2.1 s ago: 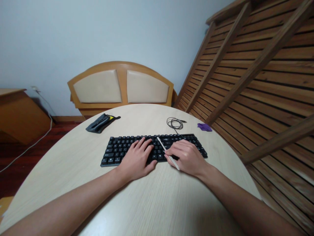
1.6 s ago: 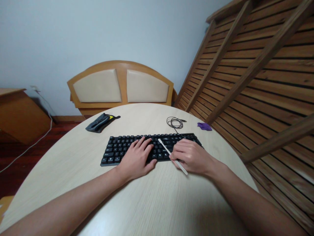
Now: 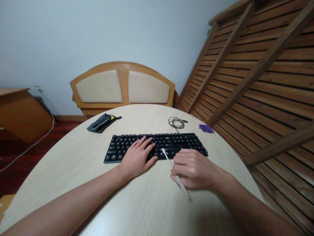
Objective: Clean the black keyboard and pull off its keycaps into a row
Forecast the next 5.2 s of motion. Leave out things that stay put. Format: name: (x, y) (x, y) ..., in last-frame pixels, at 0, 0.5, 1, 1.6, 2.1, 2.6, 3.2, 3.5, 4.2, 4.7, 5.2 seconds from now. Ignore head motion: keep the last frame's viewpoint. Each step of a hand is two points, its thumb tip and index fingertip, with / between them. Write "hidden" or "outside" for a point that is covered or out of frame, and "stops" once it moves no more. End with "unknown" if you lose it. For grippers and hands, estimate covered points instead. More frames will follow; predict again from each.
white toothbrush: (175, 173) (173, 171) (172, 163) (181, 153) (186, 149) (189, 154) (191, 157) (191, 157) (188, 163) (189, 164) (188, 165)
right hand: (173, 172)/(176, 174) (176, 174)/(170, 173) (171, 164)/(172, 167) (176, 149)/(170, 139) (178, 140)/(171, 142) (178, 151)/(175, 152) (181, 158)/(181, 161) (181, 156)/(180, 160) (177, 156)/(171, 156) (178, 157)/(172, 157) (177, 157)/(173, 159)

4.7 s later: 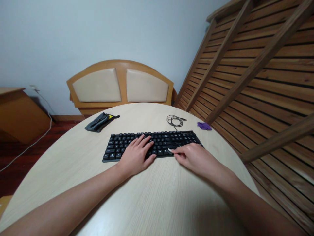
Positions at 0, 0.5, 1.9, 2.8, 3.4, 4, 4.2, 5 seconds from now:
white toothbrush: (187, 161) (187, 162) (180, 168) (172, 173) (172, 171) (170, 169) (169, 170) (170, 165)
right hand: (176, 154)/(171, 155) (176, 154)/(172, 156) (169, 156)/(162, 151) (161, 159)/(157, 155) (161, 157)/(158, 151) (159, 156)/(156, 148) (160, 158)/(156, 148) (162, 153)/(159, 145)

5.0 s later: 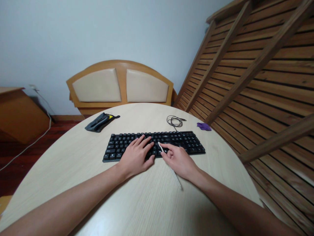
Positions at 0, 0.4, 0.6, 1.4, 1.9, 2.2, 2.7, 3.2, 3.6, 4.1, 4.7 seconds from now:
white toothbrush: (170, 165) (172, 166) (172, 166) (171, 160) (174, 157) (174, 155) (174, 155) (173, 152) (172, 151) stops
left hand: (153, 156)/(154, 143) (156, 160)/(156, 147) stops
right hand: (162, 153)/(159, 145) (164, 155)/(160, 146) (164, 155)/(159, 146) (165, 154)/(160, 145) (171, 157)/(163, 146) (172, 153)/(164, 145) (173, 154)/(166, 148) (174, 151)/(166, 144) (172, 151)/(168, 147) (172, 153)/(163, 143) (170, 151)/(162, 140)

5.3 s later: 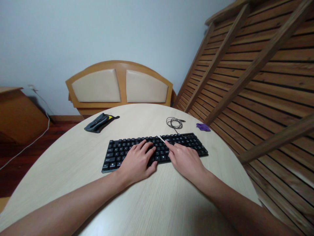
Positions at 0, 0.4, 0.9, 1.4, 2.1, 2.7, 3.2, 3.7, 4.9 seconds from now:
white toothbrush: (172, 150) (171, 151) (173, 153) (177, 159) (171, 158) (166, 146) (163, 152) (163, 154) (160, 154)
right hand: (172, 150)/(166, 142) (171, 152)/(165, 142) (175, 154)/(169, 148) (181, 161)/(176, 158) (175, 159)/(171, 156) (163, 144)/(159, 141) (162, 153)/(157, 145) (163, 154)/(158, 146) (162, 158)/(156, 148)

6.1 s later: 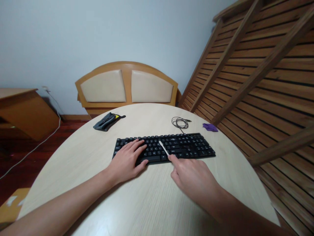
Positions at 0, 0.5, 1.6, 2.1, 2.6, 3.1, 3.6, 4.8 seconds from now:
white toothbrush: (171, 159) (170, 159) (171, 166) (169, 167) (171, 170) (170, 174) (172, 176) (165, 165)
right hand: (178, 167)/(171, 161) (178, 169)/(170, 160) (177, 176)/(172, 169) (177, 179)/(171, 173) (178, 182)/(172, 176) (177, 189)/(169, 180) (176, 191)/(168, 179) (174, 176)/(163, 162)

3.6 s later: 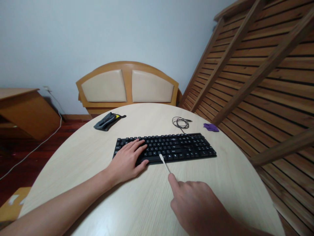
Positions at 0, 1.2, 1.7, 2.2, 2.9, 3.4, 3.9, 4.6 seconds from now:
white toothbrush: (172, 176) (166, 165) (164, 161) (164, 159) (166, 159) (165, 159) (169, 155) (168, 159)
black keyboard: (164, 148) (164, 148) (164, 148) (164, 149) (171, 155) stops
left hand: (146, 161)/(147, 146) (146, 161)/(147, 146) (147, 161)/(147, 146) (133, 141)/(131, 138) (137, 148)/(136, 143) stops
right hand: (176, 192)/(168, 180) (175, 176)/(164, 162) (171, 171)/(162, 158) (171, 165)/(161, 155) (170, 163)/(161, 152) (169, 164)/(161, 153) (170, 158)/(163, 148) (170, 162)/(164, 153)

